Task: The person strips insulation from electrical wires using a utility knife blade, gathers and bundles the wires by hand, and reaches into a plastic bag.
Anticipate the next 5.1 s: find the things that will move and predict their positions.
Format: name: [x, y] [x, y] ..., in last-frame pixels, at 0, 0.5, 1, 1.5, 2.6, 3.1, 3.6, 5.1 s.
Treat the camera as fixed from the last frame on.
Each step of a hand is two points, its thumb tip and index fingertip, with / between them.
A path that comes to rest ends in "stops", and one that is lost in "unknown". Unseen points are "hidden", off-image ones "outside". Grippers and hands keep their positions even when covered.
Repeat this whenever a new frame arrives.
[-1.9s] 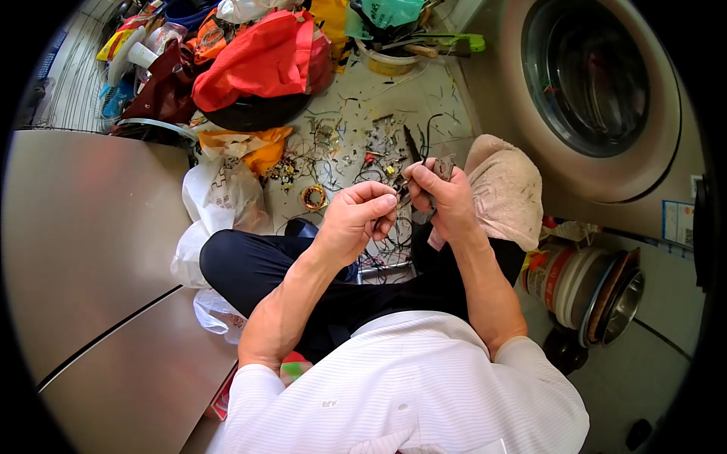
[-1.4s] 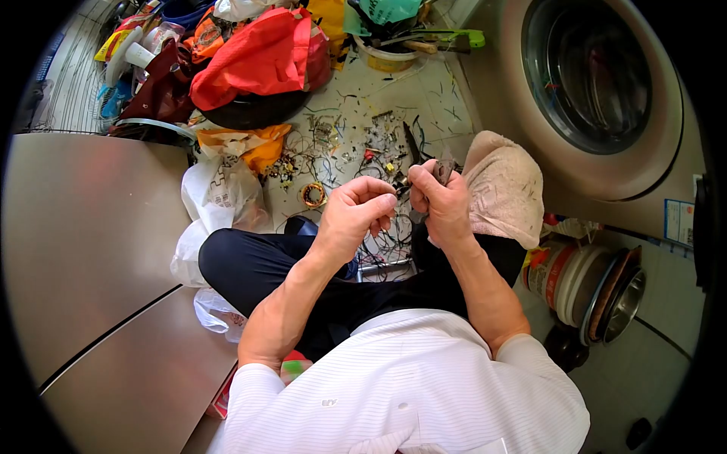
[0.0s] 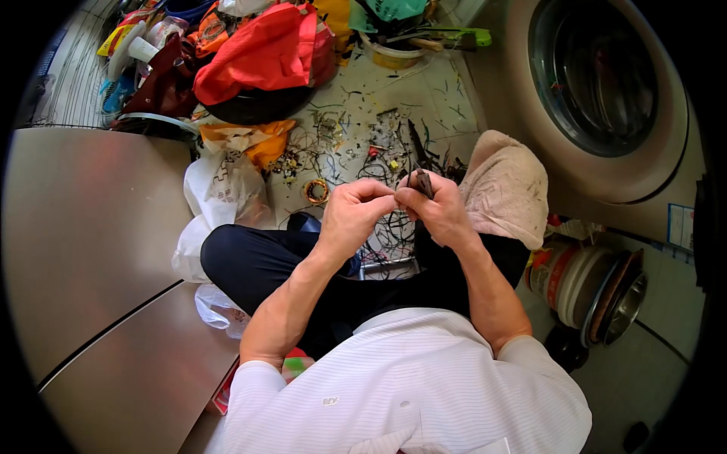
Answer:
grey metal utility knife: [424, 184] [418, 189] [424, 181] [414, 190] [457, 175] [592, 194] [575, 244] [454, 207]
thin black wire: [396, 196] [398, 197] [398, 193] [396, 196] [411, 188] [356, 206] [388, 222] [416, 215]
left hand: [393, 202]/[395, 199] [393, 204]/[395, 202] [396, 198]/[399, 198] [391, 196]/[394, 198] [368, 188]/[368, 197] [306, 188]/[304, 200] [365, 188]/[366, 195] [409, 214]/[410, 213]
right hand: [401, 190]/[403, 195] [402, 198]/[405, 197] [404, 193]/[402, 197] [403, 200]/[407, 200] [439, 179]/[439, 181] [574, 186]/[573, 183] [559, 239]/[557, 236] [429, 211]/[424, 212]

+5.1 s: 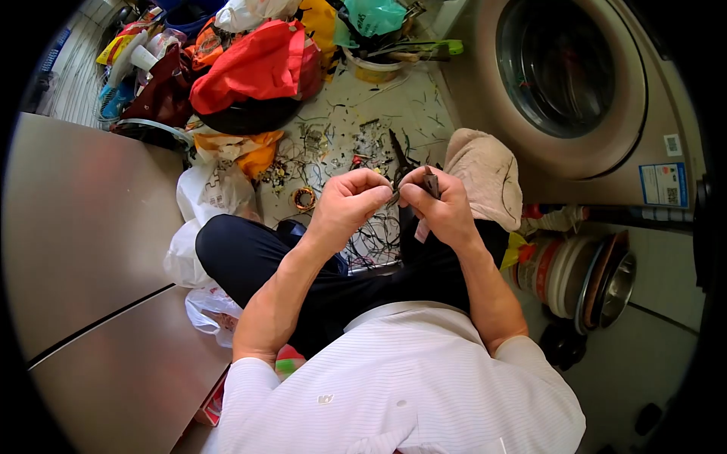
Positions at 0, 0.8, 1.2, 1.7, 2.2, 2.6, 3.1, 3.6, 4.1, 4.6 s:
grey metal utility knife: [429, 184] [412, 201] [412, 198] [428, 195] [428, 186] [420, 183] [424, 182] [526, 166] [508, 181] [495, 182]
thin black wire: [395, 193] [394, 188] [394, 193] [401, 198] [389, 184] [387, 186] [397, 187] [433, 172] [446, 185] [429, 191]
left hand: [388, 190]/[390, 192] [389, 191]/[392, 193] [389, 198]/[388, 201] [395, 199]/[393, 203] [377, 186]/[382, 189] [381, 191]/[383, 192] [389, 193]/[389, 198] [372, 203]/[373, 206] [375, 183]/[379, 188] [361, 175]/[373, 183]
right hand: [406, 189]/[403, 191] [408, 198]/[401, 180] [402, 200]/[402, 189] [408, 198]/[410, 198] [408, 184]/[405, 176] [396, 189]/[390, 187] [409, 186]/[412, 184] [497, 153]/[497, 150] [480, 177]/[471, 177] [464, 182]/[455, 183]

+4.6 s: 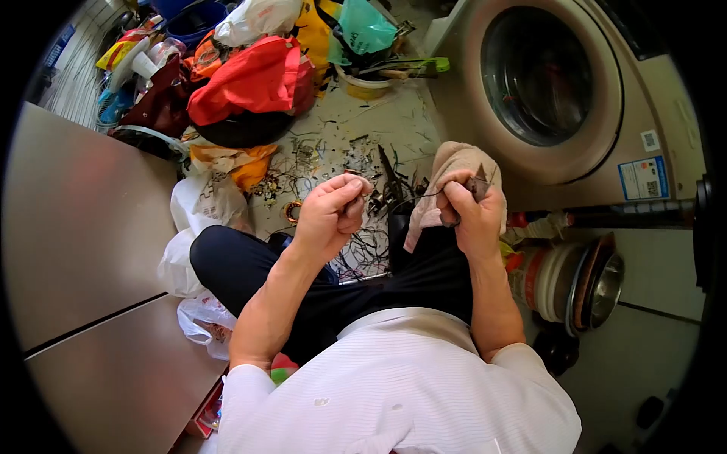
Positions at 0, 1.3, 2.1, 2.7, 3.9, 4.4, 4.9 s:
grey metal utility knife: [478, 185] [391, 195] [387, 205] [401, 196] [428, 172] [418, 176] [413, 181]
thin black wire: [418, 195] [360, 188] [368, 191] [373, 192] [389, 194] [385, 186] [378, 185]
left hand: [354, 181]/[366, 189] [345, 178]/[343, 156] [356, 189]/[355, 190] [368, 193]/[371, 194] [373, 211]/[371, 215] [378, 199]/[376, 180] [371, 193]/[374, 187]
right hand: [450, 186]/[441, 188] [367, 199]/[371, 193] [379, 199]/[383, 193] [377, 197]/[374, 191] [407, 173]/[405, 173] [395, 178]/[392, 179] [388, 183]/[383, 183]

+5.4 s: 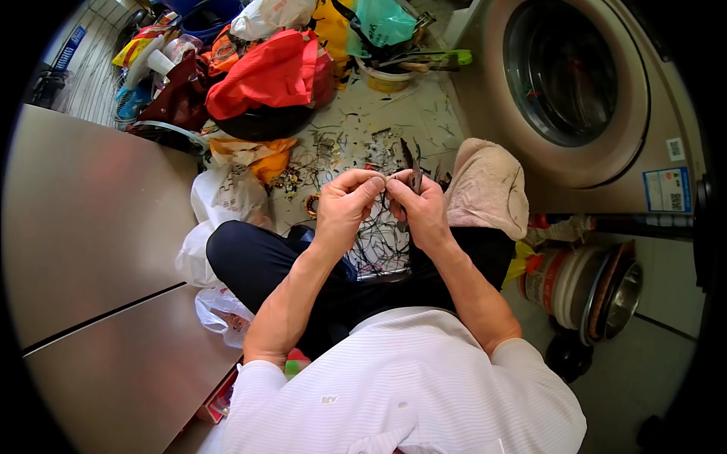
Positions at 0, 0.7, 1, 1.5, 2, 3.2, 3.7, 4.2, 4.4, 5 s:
grey metal utility knife: [416, 182] [427, 175] [421, 178] [454, 164] [514, 152] [658, 246] [671, 298] [608, 284] [617, 281] [568, 261]
thin black wire: [385, 187] [398, 191] [391, 189] [415, 176] [450, 171] [522, 211] [531, 238] [504, 235] [530, 269] [477, 226]
bare copper wire strand: hidden hidden hidden hidden hidden [346, 188] [314, 174] [305, 129] [314, 135] [346, 155]
left hand: [377, 181]/[382, 182] [392, 193]/[395, 204] [381, 181]/[386, 190] [389, 189]/[392, 197] [387, 231]/[386, 236] [321, 200]/[318, 200] [298, 181]/[296, 181] [251, 99]/[249, 97] [249, 153]/[240, 159] [341, 137]/[349, 142]
right hand: [392, 181]/[388, 187] [403, 174]/[403, 183] [400, 177]/[398, 185] [433, 151]/[430, 157] [494, 131]/[485, 134] [684, 234]/[680, 234] [691, 283]/[687, 287] [605, 267]/[603, 274] [619, 260]/[618, 262] [556, 257]/[557, 263]

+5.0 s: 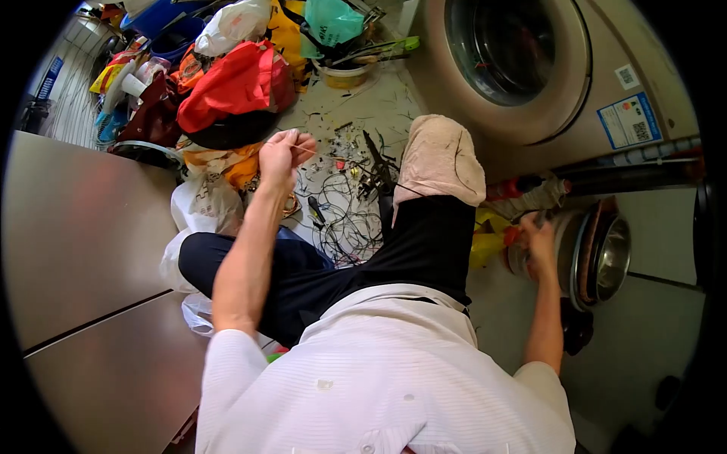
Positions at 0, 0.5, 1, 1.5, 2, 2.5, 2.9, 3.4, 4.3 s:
grey metal utility knife: [538, 220] [532, 209] [363, 173] [392, 150] [400, 170] [369, 211] [391, 208] [561, 242] [666, 275]
thin black wire: [437, 199] [401, 198] [351, 199] [356, 187] [360, 178] [337, 213] [340, 200] [396, 194] [416, 212]
left hand: [292, 130]/[299, 133] [336, 110]/[342, 116] [322, 123]/[330, 134] [346, 193]/[346, 200] [333, 166]/[332, 172] [313, 183]/[309, 191] [296, 206]/[294, 203] [206, 171]/[207, 169] [156, 207]/[156, 207]
right hand: [525, 218]/[527, 224] [526, 207]/[530, 188] [353, 198]/[366, 201] [370, 155]/[359, 144] [381, 155]/[375, 152] [349, 207]/[352, 220] [367, 209]/[372, 220] [538, 236]/[537, 244] [670, 251]/[661, 260]

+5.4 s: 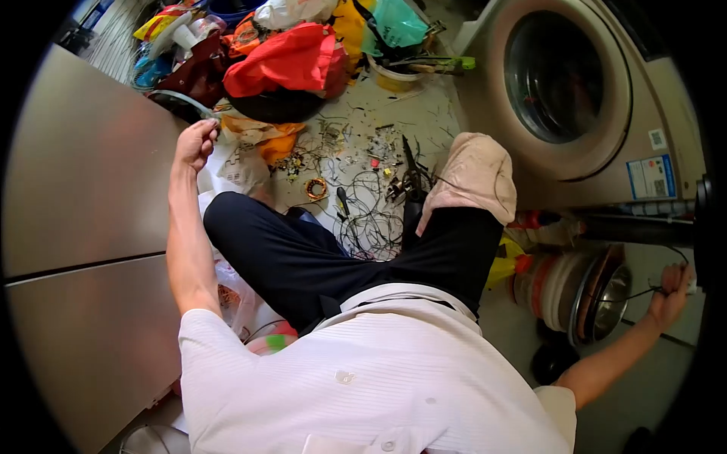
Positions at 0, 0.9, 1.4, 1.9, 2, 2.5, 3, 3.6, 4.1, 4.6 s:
grey metal utility knife: [675, 285] [652, 265] [499, 209] [550, 206] [567, 210] [529, 238] [501, 166] [527, 226] [559, 229] [537, 197]
thin black wire: [500, 208] [508, 203] [473, 200] [514, 194] [531, 190] [524, 157] [467, 188] [456, 194] [514, 205] [478, 202]
left hand: [212, 119]/[216, 121] [444, 206]/[443, 199] [460, 205]/[460, 200] [449, 224]/[448, 231] [436, 212]/[438, 218] [281, 107]/[294, 107] [419, 159]/[427, 163] [369, 147]/[369, 157] [356, 150]/[357, 146] [466, 211]/[467, 215]
right hand: [686, 267]/[681, 266] [645, 250]/[641, 251] [488, 201]/[487, 192] [530, 200]/[528, 204] [548, 199]/[544, 205] [510, 224]/[514, 199] [479, 157]/[464, 169] [510, 235]/[504, 237] [542, 230]/[536, 233] [519, 189]/[512, 188]

